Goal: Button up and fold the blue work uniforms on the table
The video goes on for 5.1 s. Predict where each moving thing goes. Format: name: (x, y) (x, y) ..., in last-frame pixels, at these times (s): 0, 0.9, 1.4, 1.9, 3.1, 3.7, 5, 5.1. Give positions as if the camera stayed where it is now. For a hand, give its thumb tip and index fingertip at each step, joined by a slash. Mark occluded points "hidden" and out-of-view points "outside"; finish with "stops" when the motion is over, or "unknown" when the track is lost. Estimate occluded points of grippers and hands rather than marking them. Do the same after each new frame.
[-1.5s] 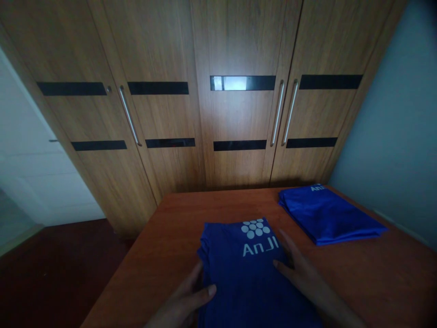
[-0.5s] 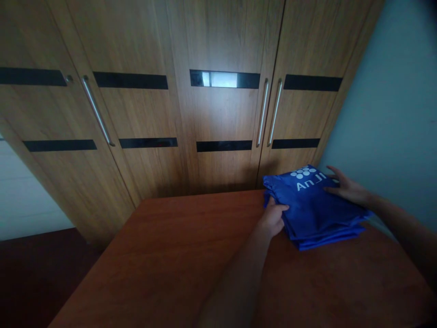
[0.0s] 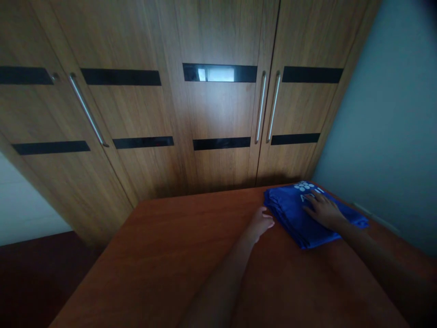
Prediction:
left hand: (275, 221)/(270, 210) (217, 232)/(221, 219) (218, 238)/(228, 231) (219, 238)/(228, 233) (219, 237)/(226, 229) (219, 239)/(226, 228) (218, 240)/(227, 233) (218, 240)/(227, 233)
right hand: (304, 207)/(303, 197) (212, 225)/(211, 234) (214, 231)/(214, 243) stops

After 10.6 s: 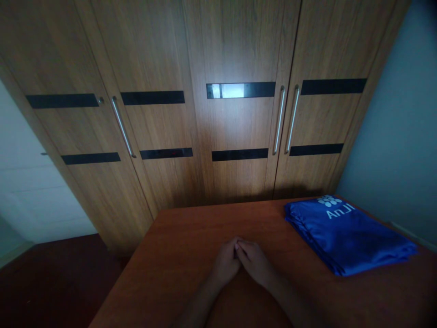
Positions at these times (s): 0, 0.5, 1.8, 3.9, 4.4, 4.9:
blue work shirt with reflective stripe: (346, 232) (346, 232) (346, 232) (341, 231) (274, 237) (243, 245)
folded blue work uniform: (348, 272) (348, 272) (348, 272) (350, 265) (280, 271) (248, 283)
left hand: (240, 254)/(248, 249) (240, 255)/(248, 250) (240, 254)/(248, 250) (305, 236)/(303, 234) (242, 234)/(241, 235) (202, 234)/(198, 221)

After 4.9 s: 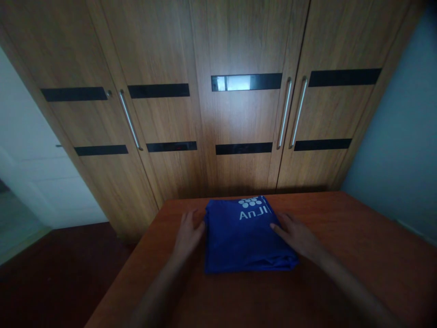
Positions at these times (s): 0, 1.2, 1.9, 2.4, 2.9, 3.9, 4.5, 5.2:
folded blue work uniform: (247, 268) hidden hidden hidden hidden (230, 269) stops
left hand: (205, 223)/(202, 211) (226, 229)/(222, 212) (207, 226)/(204, 213) (205, 223)/(204, 216) (224, 233)/(224, 214) (224, 235)/(227, 219) (202, 223)/(201, 218) (202, 221)/(199, 212)
right hand: (272, 225)/(273, 214) (252, 228)/(250, 212) (256, 227)/(258, 210) (254, 228)/(253, 212) (226, 226)/(225, 222) (241, 215)/(237, 216) (248, 222)/(246, 219) (247, 223)/(245, 220)

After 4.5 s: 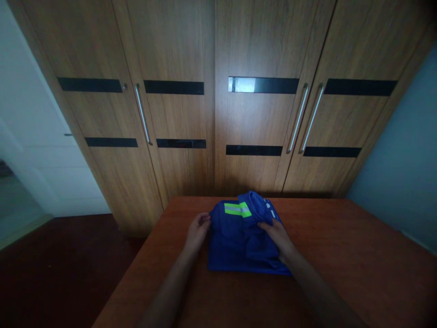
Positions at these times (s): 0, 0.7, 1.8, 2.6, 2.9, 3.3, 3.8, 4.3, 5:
blue work shirt with reflective stripe: (246, 234) (246, 234) (257, 228) (260, 238) (259, 239) (260, 238) (258, 228) (256, 238) (256, 238)
left hand: (212, 221)/(210, 216) (213, 218)/(209, 210) (202, 221)/(201, 211) (213, 230)/(212, 219) unknown
right hand: (258, 223)/(255, 219) (257, 224)/(255, 220) (320, 213)/(315, 212) (320, 231)/(317, 229) unknown

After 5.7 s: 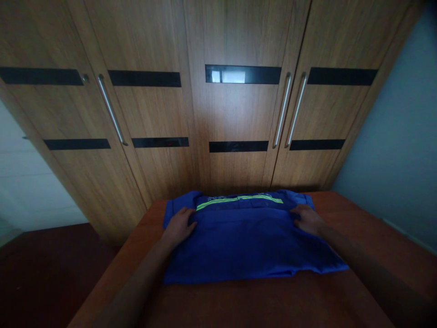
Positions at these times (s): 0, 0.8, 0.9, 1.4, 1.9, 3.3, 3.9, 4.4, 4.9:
blue work shirt with reflective stripe: (246, 238) (252, 265) (252, 266) (253, 268) (248, 257) (247, 249) stops
left hand: (194, 221)/(197, 215) outside unknown

